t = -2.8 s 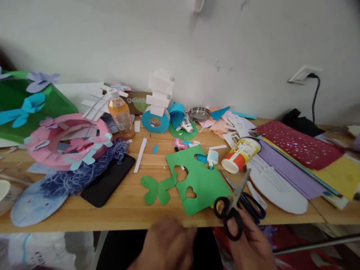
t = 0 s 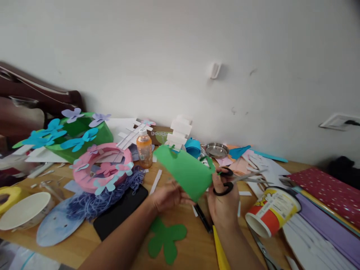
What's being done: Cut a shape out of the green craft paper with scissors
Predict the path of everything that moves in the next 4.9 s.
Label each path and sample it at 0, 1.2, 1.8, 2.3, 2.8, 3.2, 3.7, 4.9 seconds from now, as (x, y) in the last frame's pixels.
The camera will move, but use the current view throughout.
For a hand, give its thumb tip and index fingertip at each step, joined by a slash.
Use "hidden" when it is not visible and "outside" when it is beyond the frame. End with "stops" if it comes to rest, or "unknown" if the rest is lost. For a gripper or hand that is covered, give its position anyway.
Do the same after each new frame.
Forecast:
small black-handled scissors: (233, 180) (188, 184) (187, 184) (187, 183) (186, 184) (186, 183) (186, 184) (189, 185)
green craft paper sheet with cut-out holes: (186, 170) (161, 161) (163, 165) (162, 165) (162, 167) (163, 167) (165, 167) (168, 163)
left hand: (187, 185)/(195, 185) (175, 168)/(173, 173) (177, 168)/(178, 177) (177, 167)/(180, 177) (178, 169)/(180, 178) (180, 170)/(181, 179) (181, 169)/(181, 179) (179, 168)/(175, 170)
right hand: (215, 175)/(222, 172) (185, 190)/(189, 194) (183, 192)/(192, 196) (184, 190)/(192, 195) stops

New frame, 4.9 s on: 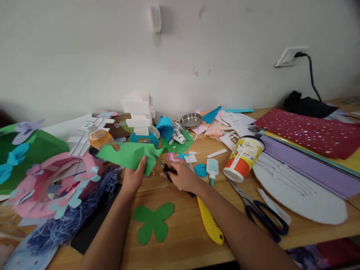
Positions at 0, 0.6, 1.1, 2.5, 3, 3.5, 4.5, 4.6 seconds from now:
green craft paper sheet with cut-out holes: (132, 156) (136, 148) (143, 140) (155, 139) (163, 139) (153, 141) (161, 139) (162, 141)
left hand: (148, 157)/(146, 160) (152, 157)/(145, 165) (145, 157)/(142, 160) (150, 157)/(147, 157) (148, 156)/(147, 156) (147, 156)/(145, 158) (140, 154)/(141, 149) (141, 155)/(142, 150)
right hand: (164, 173)/(167, 176) (170, 171)/(169, 171) (170, 169)/(169, 170) (168, 172)/(169, 173) (164, 174)/(166, 176) (159, 175)/(163, 178) (162, 180)/(175, 180) (162, 179)/(174, 179)

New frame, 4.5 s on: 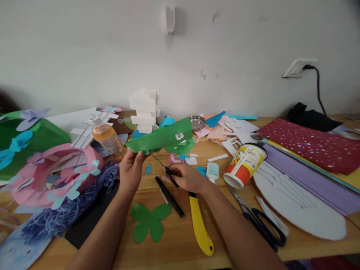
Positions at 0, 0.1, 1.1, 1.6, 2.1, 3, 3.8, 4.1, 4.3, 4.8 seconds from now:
green craft paper sheet with cut-out holes: (164, 138) (166, 140) (174, 154) (173, 162) (172, 159) (176, 143) (166, 137) (160, 137) (154, 136) (155, 136)
left hand: (142, 151)/(144, 146) (143, 152)/(145, 148) (151, 154)/(151, 160) (148, 155)/(150, 163) (145, 153)/(147, 153) (154, 155)/(148, 154) (157, 159)/(155, 158) (161, 160)/(157, 157) (158, 161)/(155, 156) (158, 159)/(156, 159)
right hand: (162, 179)/(175, 180) (162, 178)/(174, 179) (169, 170)/(166, 170) (169, 169)/(168, 166) (171, 171)/(168, 165) (170, 172)/(169, 172) (170, 173)/(173, 173) stops

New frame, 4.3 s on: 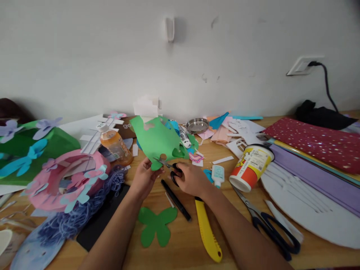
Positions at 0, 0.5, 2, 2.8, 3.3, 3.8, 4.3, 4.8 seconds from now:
small black-handled scissors: (170, 167) (170, 168) (169, 169) (170, 171) (195, 159) (176, 172) (173, 172) (167, 179)
green craft paper sheet with cut-out holes: (159, 140) (159, 140) (165, 142) (166, 145) (164, 145) (159, 153) (174, 154) (167, 154)
left hand: (163, 164)/(160, 159) (163, 163)/(160, 162) (161, 161)/(158, 164) (157, 158)/(157, 165) (154, 158)/(152, 159) (148, 168)/(152, 167) (161, 164)/(162, 158) (147, 155)/(146, 158)
right hand: (175, 177)/(178, 175) (176, 176)/(179, 176) (175, 173)/(173, 172) (169, 178)/(172, 179) (198, 168)/(193, 177) (175, 182)/(178, 181) (168, 179)/(166, 168) (164, 189)/(174, 189)

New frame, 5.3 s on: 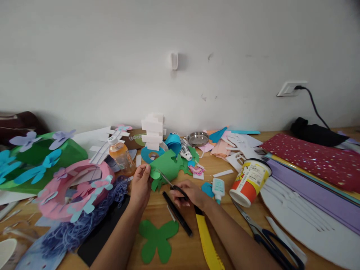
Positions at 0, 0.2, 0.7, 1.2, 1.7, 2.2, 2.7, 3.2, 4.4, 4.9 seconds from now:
green craft paper sheet with cut-out holes: (168, 167) (170, 169) (170, 169) (172, 169) (171, 167) (167, 164) (172, 164) (173, 163) (176, 162) (180, 160)
left hand: (151, 166)/(149, 168) (152, 166)/(150, 168) (153, 166)/(149, 164) (157, 168)/(154, 170) (156, 168)/(152, 168) (152, 166)/(147, 166) (155, 167)/(150, 167) (157, 168)/(152, 168) (157, 168)/(153, 168) (162, 169)/(159, 170)
right hand: (169, 192)/(176, 200) (168, 193)/(176, 201) (167, 194)/(172, 203) (173, 190)/(174, 203) (170, 188)/(171, 202) (180, 188)/(184, 200) (171, 190)/(176, 202) (170, 187)/(171, 199) (171, 190)/(177, 200) (165, 186)/(168, 193)

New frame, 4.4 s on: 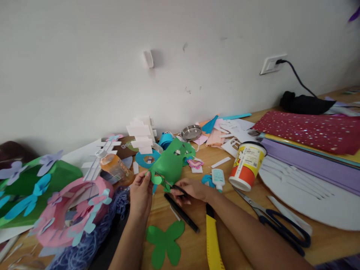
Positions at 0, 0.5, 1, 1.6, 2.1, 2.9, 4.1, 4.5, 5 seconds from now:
small black-handled scissors: (175, 187) (171, 187) (170, 185) (170, 183) (168, 181) (169, 181) (172, 178) stops
green craft paper sheet with cut-out holes: (170, 163) (174, 160) (173, 160) (170, 159) (167, 159) (167, 158) (179, 163) (180, 162) (183, 164)
left hand: (151, 174)/(149, 173) (157, 174)/(155, 174) (156, 174)/(156, 174) (156, 173)/(156, 174) (156, 174)/(157, 176) (158, 174)/(157, 178) (158, 174)/(158, 175) (159, 175)/(159, 179) (159, 175)/(159, 180)
right hand: (169, 192)/(178, 201) (164, 189)/(169, 195) (165, 192)/(169, 194) (173, 188)/(174, 189) (173, 188)/(173, 187) (174, 186)/(175, 184) (176, 183)/(177, 181) stops

